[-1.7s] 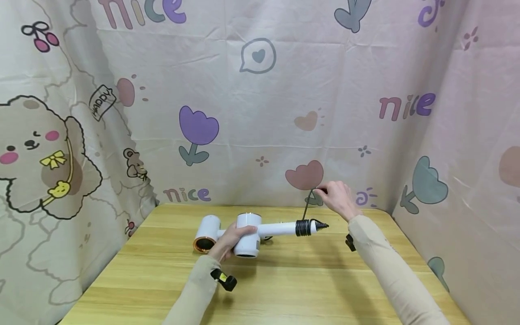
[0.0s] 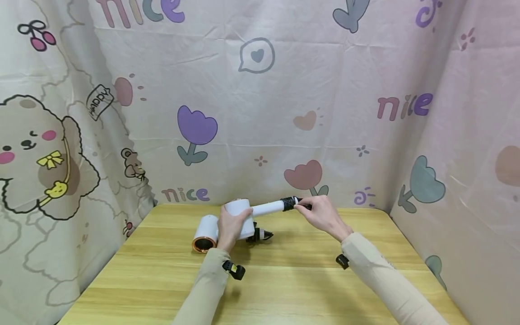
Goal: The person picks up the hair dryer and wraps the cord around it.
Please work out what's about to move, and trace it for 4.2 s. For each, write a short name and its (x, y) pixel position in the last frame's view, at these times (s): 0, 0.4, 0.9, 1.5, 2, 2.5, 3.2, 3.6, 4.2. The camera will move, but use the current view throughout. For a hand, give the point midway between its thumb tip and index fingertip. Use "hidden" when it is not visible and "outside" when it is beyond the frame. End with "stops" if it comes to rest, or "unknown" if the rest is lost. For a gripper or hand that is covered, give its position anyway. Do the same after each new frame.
white hair dryer with black cord: (253, 212) (249, 205) (255, 206) (267, 218) (268, 224) (269, 228) (274, 227) (281, 229) (298, 243)
left hand: (234, 208) (229, 202) (237, 203) (253, 210) (254, 215) (253, 219) (257, 218) (264, 220) (279, 243)
right hand: (291, 209) (290, 216) (300, 220) (312, 225) (307, 217) (296, 215) (291, 225) (299, 227) (313, 236)

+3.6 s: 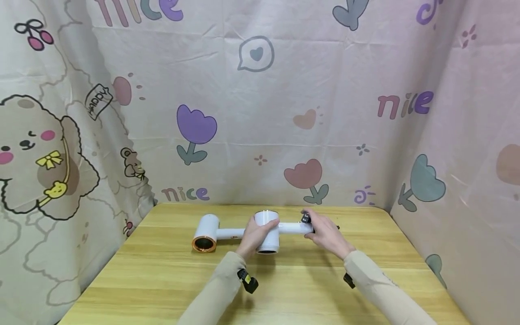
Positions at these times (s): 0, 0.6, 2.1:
white hair dryer with black cord: (281, 228) (298, 242) (300, 244)
left hand: (264, 219) (279, 242) (272, 247)
right hand: (299, 226) (313, 235) (312, 237)

